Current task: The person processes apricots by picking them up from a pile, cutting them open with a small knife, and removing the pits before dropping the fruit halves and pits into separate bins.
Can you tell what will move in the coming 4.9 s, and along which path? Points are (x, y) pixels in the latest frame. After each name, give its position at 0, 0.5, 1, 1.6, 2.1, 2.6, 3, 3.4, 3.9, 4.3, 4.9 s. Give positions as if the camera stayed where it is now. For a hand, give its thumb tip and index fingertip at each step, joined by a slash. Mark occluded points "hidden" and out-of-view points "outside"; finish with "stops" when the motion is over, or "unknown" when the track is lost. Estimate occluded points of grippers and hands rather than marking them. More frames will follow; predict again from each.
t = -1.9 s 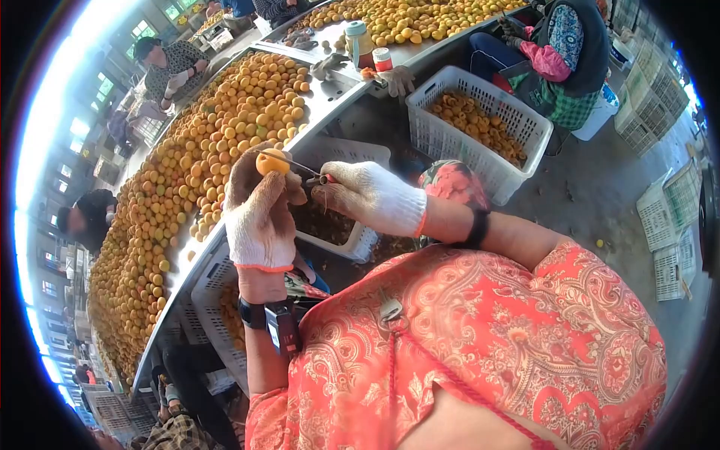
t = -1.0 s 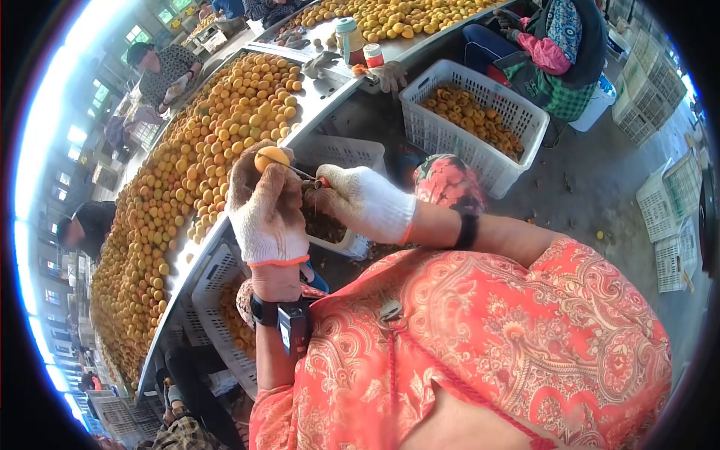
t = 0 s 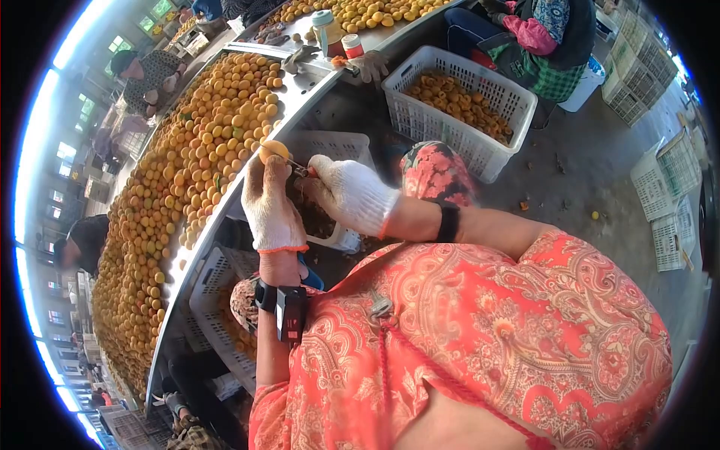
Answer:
small red-handled knife: (302, 168) (303, 173) (307, 136) (311, 132) (306, 133) (300, 135) (302, 144) (289, 177) (291, 183) (318, 123) (294, 175)
orange apricot: (273, 153) (270, 158) (282, 166) (300, 177) (293, 195) (290, 176) (295, 179) (301, 193) (294, 193) stops
left hand: (257, 156)/(275, 151) (251, 161)/(278, 155) (294, 158)/(300, 141) (282, 170)/(305, 166) (277, 178)/(292, 174) (293, 177)/(304, 185) (290, 175)/(306, 176) (295, 186)/(309, 194) (291, 176)/(311, 189) (271, 186)/(290, 188) (287, 202)/(288, 185)
right hand: (303, 187)/(314, 173) (304, 187)/(311, 171) (293, 150)/(312, 150) (297, 143)/(303, 157) (289, 163)/(305, 155) (291, 158)/(292, 168) (296, 167)/(297, 158) (313, 200)/(309, 177) (311, 205)/(310, 184) (307, 155)/(313, 160) (297, 196)/(302, 190)

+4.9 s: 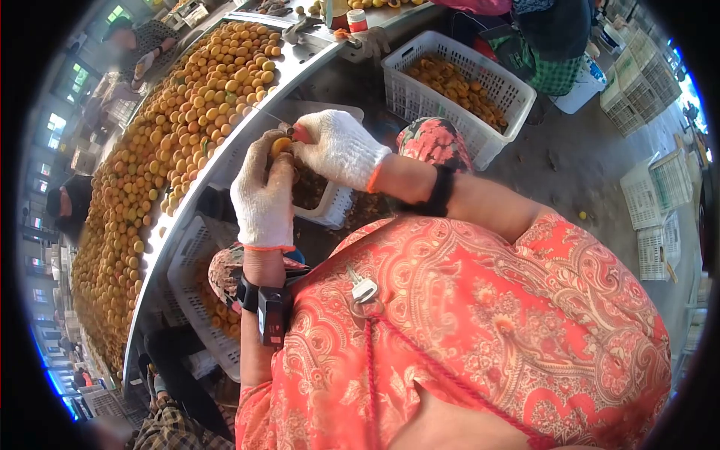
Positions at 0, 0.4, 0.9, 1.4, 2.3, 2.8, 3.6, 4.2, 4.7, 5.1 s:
small red-handled knife: (289, 128) (283, 118) (327, 111) (350, 119) (336, 112) (271, 128) (274, 131) (278, 131) (295, 128) (350, 106)
orange apricot: (281, 147) (194, 204) (184, 327) hidden hidden hidden hidden hidden hidden hidden
orange apricot: hidden hidden hidden hidden (230, 96) (234, 124) (233, 120) (247, 115) (278, 104) (334, 78)
left hand: (279, 155)/(282, 139) (190, 202)/(192, 192) (169, 310)/(172, 310) (199, 133)/(201, 131) (229, 101)/(226, 88) (243, 132)/(230, 107) (245, 122)/(230, 101) (231, 117)/(252, 109) (261, 103)/(287, 102) (313, 67)/(339, 82)
right hand: (291, 150)/(296, 145) (275, 140)/(283, 136) (321, 133)/(326, 132) (342, 135)/(347, 142) (333, 125)/(341, 130) (275, 151)/(288, 148) (279, 155)/(295, 145) (283, 154)/(296, 139) (305, 142)/(314, 133) (351, 126)/(368, 120)

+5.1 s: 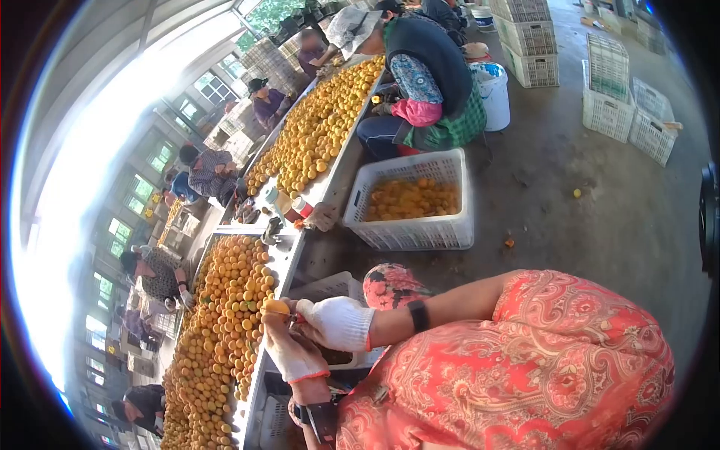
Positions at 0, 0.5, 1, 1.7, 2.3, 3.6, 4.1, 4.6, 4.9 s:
small red-handled knife: (295, 316) (280, 314) (244, 331) (240, 336) (243, 340) (250, 340) (254, 359) (276, 348) (271, 305)
orange apricot: (276, 310) (266, 323) (266, 338) (267, 355) (272, 362) hidden hidden hidden (302, 350)
left hand: (261, 314)/(282, 308) (251, 326)/(268, 315) (255, 341)/(265, 337) (251, 353)/(268, 349) (252, 357)/(268, 350) (256, 351)/(271, 333) (259, 359)/(283, 341) (283, 343)/(304, 352) (281, 343)/(301, 335)
right hand: (300, 328)/(311, 316) (284, 328)/(291, 314) (248, 345)/(260, 334) (242, 351)/(260, 343) (244, 356)/(263, 349) (256, 351)/(269, 340) (267, 368)/(272, 355) (281, 355)/(285, 344) (270, 319)/(279, 323)

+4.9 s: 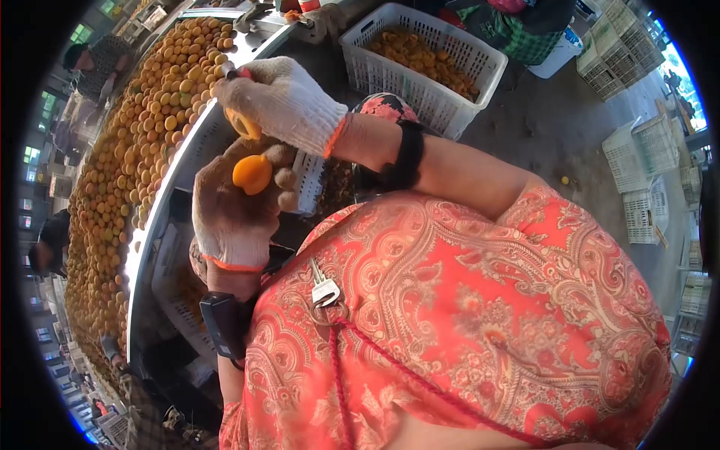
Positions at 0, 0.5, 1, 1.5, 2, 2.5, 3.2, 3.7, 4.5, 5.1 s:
small red-handled knife: (234, 73) (235, 58) (205, 66) (249, 79) (265, 54) (284, 91) (283, 90) (270, 75) (324, 126) (345, 138)
orange apricot: (252, 171) (232, 164) (223, 185) (221, 186) (226, 187) (233, 144) (232, 147) (231, 165) (208, 250) (275, 243)
left hand: (219, 149)/(259, 144) (219, 151)/(236, 137) (209, 169)/(217, 151) (215, 170)/(219, 162) (227, 171)/(229, 151) (237, 135)/(246, 121) (221, 114)/(236, 101) (209, 133)/(231, 135) (189, 226)/(208, 226) (264, 223)/(276, 226)
right hand: (220, 98)/(230, 111) (216, 85)/(238, 93) (165, 96)/(201, 103) (177, 131)/(205, 130) (196, 99)/(220, 130) (266, 73)/(270, 87) (266, 74)/(263, 86) (235, 87)/(235, 88) (300, 140)/(310, 146) (322, 150)/(326, 165)

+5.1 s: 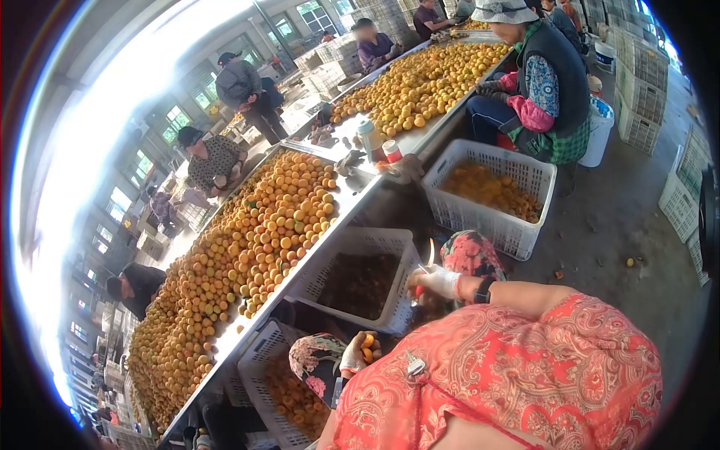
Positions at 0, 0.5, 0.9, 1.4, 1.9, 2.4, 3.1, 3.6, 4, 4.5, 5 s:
small red-handled knife: (425, 271) (421, 282) (419, 291) stops
right hand: (409, 280)/(412, 291) (408, 294)/(417, 302) (411, 304)/(420, 309) (412, 308)/(422, 310) stops

